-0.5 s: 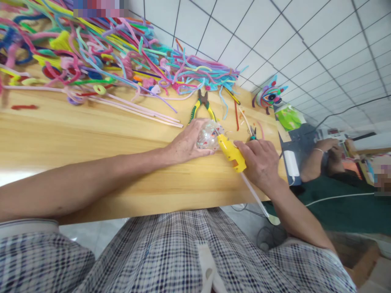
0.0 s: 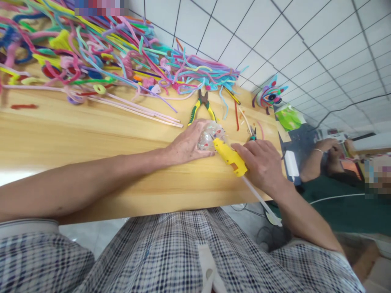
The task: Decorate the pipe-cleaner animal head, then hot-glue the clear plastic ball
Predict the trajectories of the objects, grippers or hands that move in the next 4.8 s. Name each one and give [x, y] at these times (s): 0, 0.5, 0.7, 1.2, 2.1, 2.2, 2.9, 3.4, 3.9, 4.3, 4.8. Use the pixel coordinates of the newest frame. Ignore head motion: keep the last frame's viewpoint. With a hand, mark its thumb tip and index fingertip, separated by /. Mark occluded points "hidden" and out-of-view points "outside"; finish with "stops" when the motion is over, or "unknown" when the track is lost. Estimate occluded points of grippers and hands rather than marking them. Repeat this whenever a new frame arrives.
yellow hot glue gun: [230, 156] [234, 159] [232, 157] [236, 152] [237, 153] [235, 154] [239, 156] [236, 157] [237, 152] [240, 149] [232, 155]

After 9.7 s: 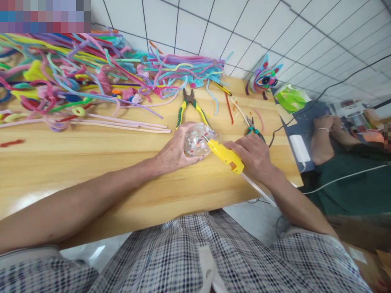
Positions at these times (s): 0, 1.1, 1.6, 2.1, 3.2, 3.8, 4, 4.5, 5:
yellow hot glue gun: [227, 156] [231, 140] [229, 133] [239, 135] stops
left hand: [202, 158]/[198, 126] [200, 158]/[195, 125] [198, 154]/[192, 120] [204, 157]/[186, 117] [197, 155]/[190, 117] [191, 149]/[193, 121] [192, 149]/[193, 119] [195, 152]/[198, 122] [192, 149]/[196, 124]
right hand: [228, 155]/[221, 145] [234, 139]/[227, 134] [233, 138]/[233, 125] [201, 152]/[204, 116] [218, 146]/[207, 120] [203, 154]/[206, 123] [201, 154]/[206, 124] [201, 156]/[206, 124] [200, 155]/[206, 127]

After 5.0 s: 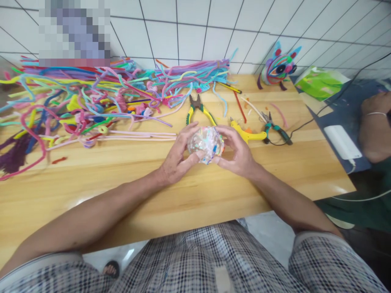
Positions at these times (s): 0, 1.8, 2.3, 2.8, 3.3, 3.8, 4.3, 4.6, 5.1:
yellow hot glue gun: [246, 134] [252, 131] [237, 148] [232, 146] [232, 150] stops
left hand: [201, 154]/[201, 128] [207, 156]/[192, 125] [205, 155]/[195, 124] [207, 156]/[196, 125] [207, 156]/[198, 126] stops
right hand: [210, 160]/[213, 130] [246, 134]/[242, 125] [236, 147]/[227, 138] [231, 142]/[224, 136] [231, 147]/[226, 139] stops

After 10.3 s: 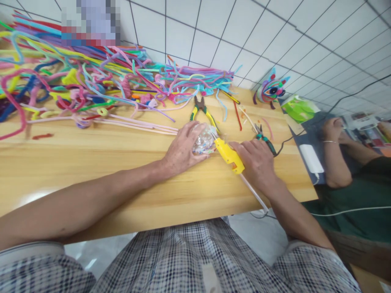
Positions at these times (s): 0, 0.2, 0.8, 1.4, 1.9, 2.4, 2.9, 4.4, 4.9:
right hand: [236, 152]/[228, 145] [230, 155]/[228, 148] [233, 151]/[230, 145] [234, 152]/[231, 143] [234, 150]/[229, 143] [231, 143]/[224, 137] [229, 145]/[224, 139] [232, 147]/[225, 142] [233, 146]/[226, 140]

